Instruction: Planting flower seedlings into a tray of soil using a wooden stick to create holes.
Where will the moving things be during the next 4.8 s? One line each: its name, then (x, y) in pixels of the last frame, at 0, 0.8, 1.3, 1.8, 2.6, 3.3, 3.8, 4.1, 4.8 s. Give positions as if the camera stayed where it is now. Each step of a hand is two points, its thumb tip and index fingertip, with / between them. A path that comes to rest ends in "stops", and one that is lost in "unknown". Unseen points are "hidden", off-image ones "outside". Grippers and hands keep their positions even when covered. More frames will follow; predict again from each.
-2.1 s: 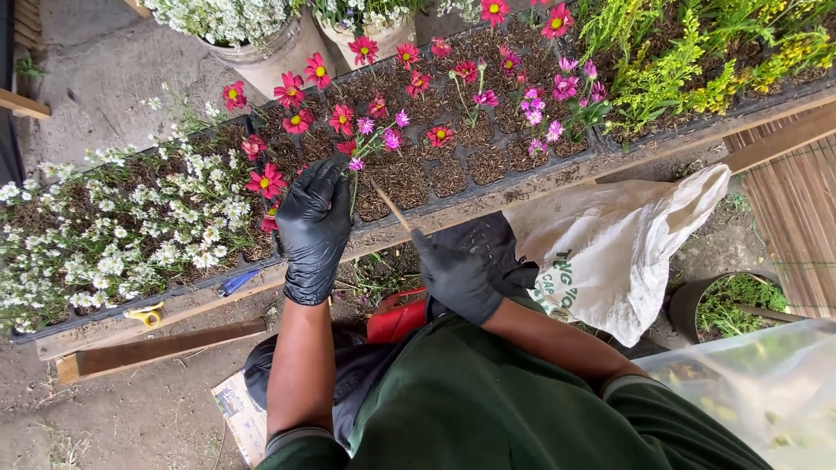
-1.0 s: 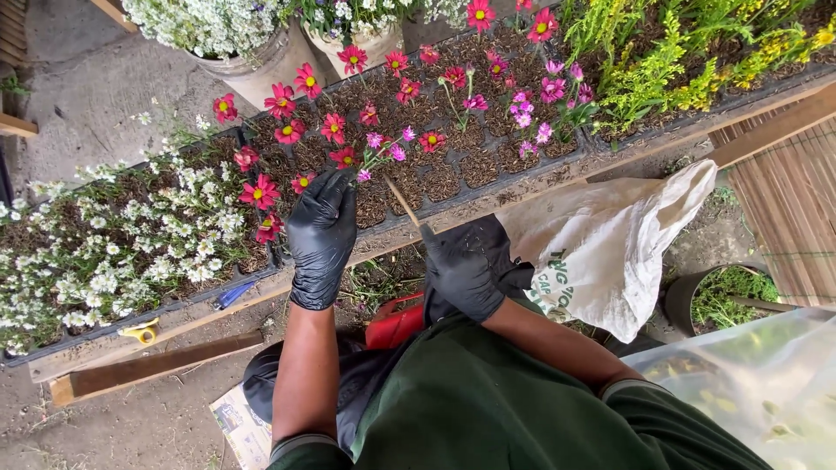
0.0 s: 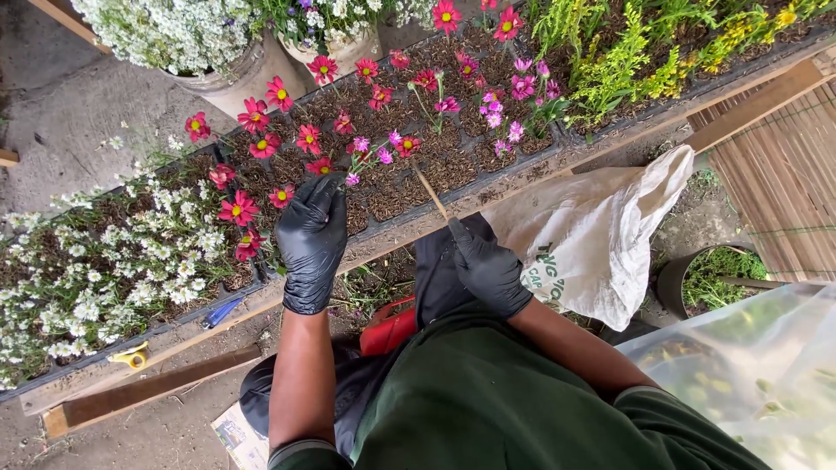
wooden stick: (432, 193) (492, 170) (461, 184) (458, 169) (492, 172) (507, 192) (500, 176) (474, 178) (427, 131)
purple flower sprig with several blooms: (371, 155) (373, 157) (374, 157) (373, 158) (372, 158) (376, 158) (375, 158) (360, 162) (331, 170)
left hand: (332, 193)/(337, 184) (335, 194)/(341, 183) (336, 194)/(343, 183) (335, 194)/(341, 182) (336, 194)/(343, 183) (337, 196)/(343, 185) (336, 197)/(342, 187) (329, 200)/(331, 189) (321, 196)/(311, 187)
right hand: (460, 247)/(453, 219) (514, 228)/(506, 200) (489, 239)/(481, 212) (482, 225)/(476, 194) (509, 227)/(507, 198) (529, 247)/(524, 219) (518, 229)/(533, 202) (502, 236)/(494, 207) (445, 171)/(444, 142)

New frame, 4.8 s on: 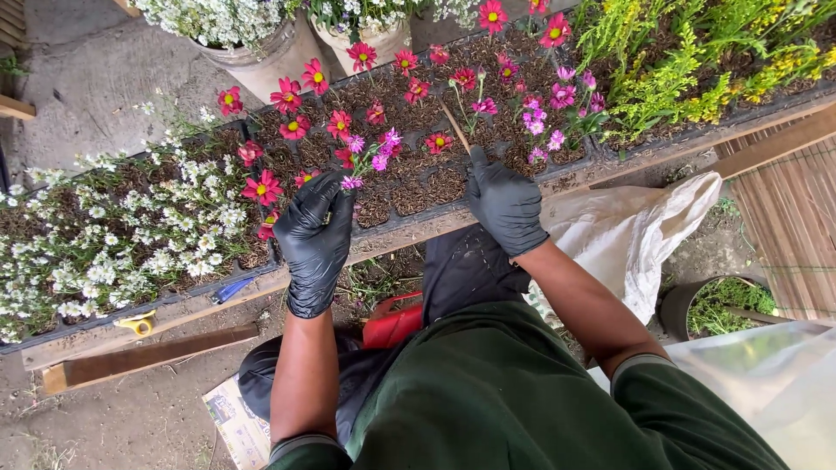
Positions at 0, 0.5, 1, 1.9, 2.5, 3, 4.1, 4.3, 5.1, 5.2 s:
wooden stick: (457, 131) (456, 138) (460, 150) stops
purple flower sprig with several blooms: (366, 159) (309, 141) (289, 144) (292, 116) (246, 148) (248, 150) (234, 213) (317, 258) (430, 264) (428, 253)
thin flower stem with pale pink buds: hidden hidden hidden (327, 237) (327, 237) (327, 237) (387, 209) (377, 204) (388, 201) (386, 200)
left hand: (352, 185)/(345, 175) (338, 179)/(317, 168) (337, 187)/(319, 172) (330, 166)/(317, 157) (297, 197)/(282, 192) (301, 194)/(287, 191) (289, 217)/(271, 213) (328, 258)/(310, 247) (395, 244)/(400, 234) (387, 235)/(392, 227)
right hand: (473, 172)/(476, 144) (456, 192)/(466, 166) (374, 221)/(367, 204) (404, 214)/(398, 202) (375, 201)/(376, 208) (382, 185)/(383, 189) (438, 232)/(436, 222) (433, 233)/(430, 219) (447, 234)/(447, 218) (446, 234)/(446, 218)

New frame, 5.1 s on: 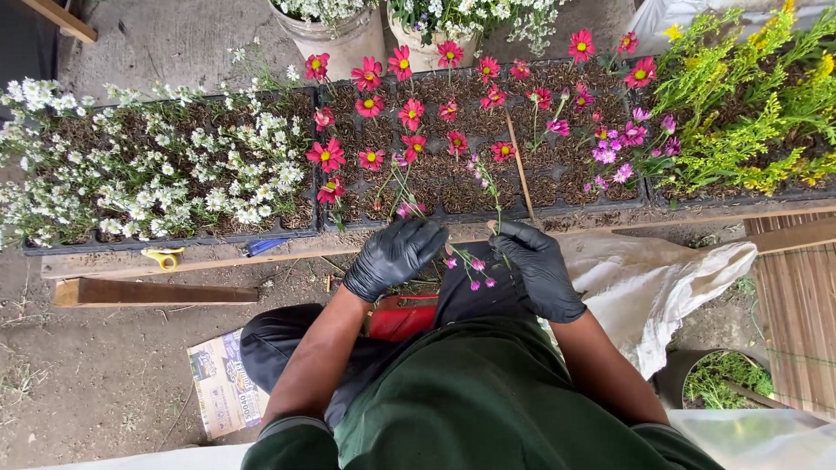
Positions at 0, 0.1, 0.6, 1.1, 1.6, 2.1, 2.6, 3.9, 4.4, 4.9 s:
purple flower sprig with several blooms: (466, 264) (464, 254) (449, 230) (453, 203) (404, 156) (348, 155) (331, 164) (326, 177) stops
thin flower stem with pale pink buds: (487, 184) (486, 182) (479, 176) (482, 176) (482, 175) (425, 197) (394, 182) (390, 165) (385, 179) (393, 165)
left hand: (437, 237)/(445, 229) (428, 228)/(436, 221) (419, 211)/(423, 202) (415, 199)/(411, 189) (392, 191)/(388, 178) (377, 200)/(361, 186) (367, 211)/(351, 195) (357, 225)/(341, 212) (361, 227)/(344, 213) (364, 225)/(348, 211)
right hand: (489, 239)/(491, 225) (487, 239)/(491, 224) (485, 238)/(489, 222) (484, 233)/(490, 213) (483, 234)/(493, 214) (460, 218)/(461, 200) (426, 208)/(421, 191) (430, 194)/(428, 176) (421, 202)/(422, 199) (432, 203)/(429, 203)

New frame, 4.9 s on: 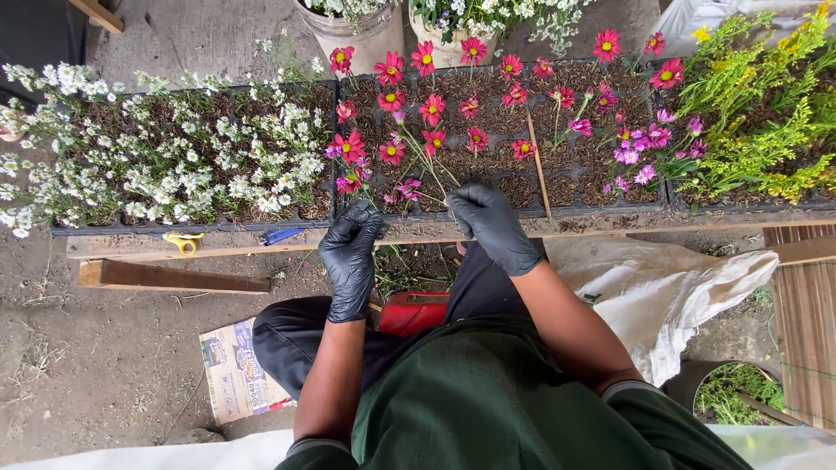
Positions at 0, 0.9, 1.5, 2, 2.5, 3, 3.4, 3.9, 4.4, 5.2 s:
purple flower sprig with several blooms: (349, 167) (397, 188) (427, 178) (522, 178) (567, 151) (566, 159) (544, 167) (538, 178) (552, 173) (566, 172)
thin flower stem with pale pink buds: (419, 155) (421, 210) (456, 201) (543, 189) (589, 164) (582, 174) (557, 182) (546, 194) (564, 187) (578, 187)
left hand: (381, 217)/(366, 203) (422, 225)/(407, 211) (446, 222)/(434, 205) (526, 207)/(520, 194) (564, 179)/(556, 175) (554, 184)/(549, 182) (525, 190)/(522, 189) (520, 194)/(519, 194) (535, 194)/(538, 186) (463, 210)/(466, 198)
right hand: (450, 199)/(447, 199) (430, 228)/(430, 225) (451, 223)/(453, 215) (518, 206)/(525, 198) (592, 210)/(598, 197) (583, 218)/(587, 208) (580, 217)/(583, 207) (577, 216)/(579, 207) (573, 218)/(578, 207) (541, 210)/(556, 191)

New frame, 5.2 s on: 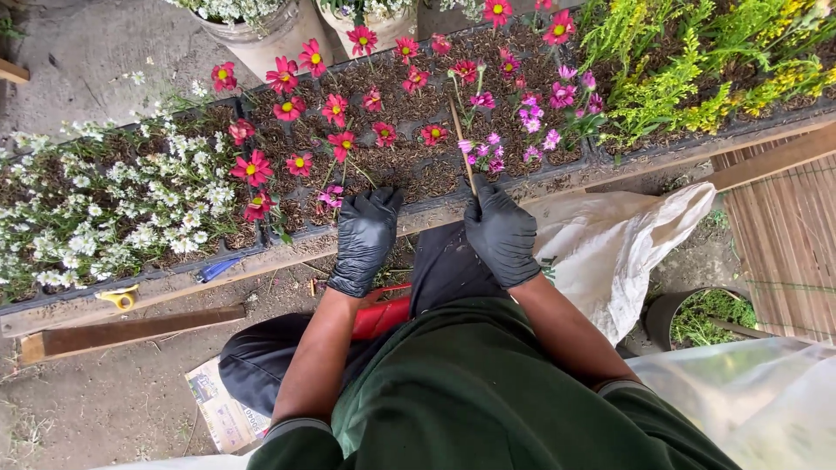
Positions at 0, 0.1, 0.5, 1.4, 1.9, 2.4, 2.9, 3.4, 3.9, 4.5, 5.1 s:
wooden stick: (462, 146) (466, 151) (473, 160) (427, 172) (423, 179) (469, 190) (452, 170) (450, 170) (470, 186) (406, 221) (412, 215)
left hand: (399, 205)/(400, 193) (398, 208)/(395, 196) (389, 211)/(388, 197) (384, 189)/(387, 176) (386, 192)/(387, 186) (422, 189)/(418, 185) (423, 175)/(424, 174) (430, 160)/(430, 154) (394, 195)/(396, 180) (351, 216)/(353, 204) (370, 209)/(369, 203)
right hand: (468, 193)/(479, 171) (475, 202)/(480, 177) (488, 210)/(492, 185) (454, 219)/(453, 192) (455, 226)/(452, 199) (490, 238)/(489, 212) (476, 225)/(472, 196) (472, 225)/(467, 195) (485, 235)/(498, 210) (431, 256)/(427, 248) (431, 253)/(426, 250)

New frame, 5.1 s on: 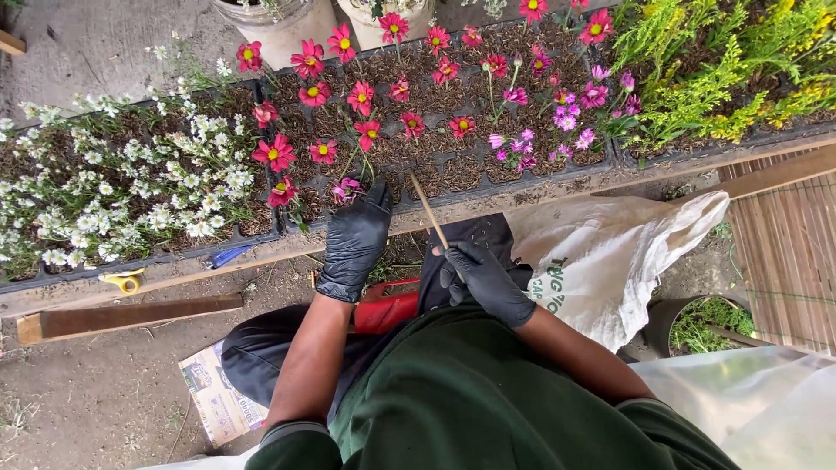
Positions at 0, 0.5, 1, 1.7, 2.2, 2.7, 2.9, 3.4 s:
wooden stick: (430, 213) (453, 218) (507, 209) (546, 206) (525, 207) (526, 207) (541, 212) (535, 200)
left hand: (388, 205)/(387, 198) (403, 236)/(419, 215) (439, 218)/(453, 196) (475, 191)/(488, 169) (481, 188)/(483, 172) (490, 202)/(489, 188) (494, 202)/(492, 189) (507, 201)/(502, 191)
right hand: (448, 252)/(442, 249) (481, 258)/(476, 245) (533, 250)/(532, 232) (564, 260)/(563, 233) (541, 251)/(545, 226) (552, 256)/(548, 234) (566, 256)/(561, 230) (559, 243)/(555, 215)

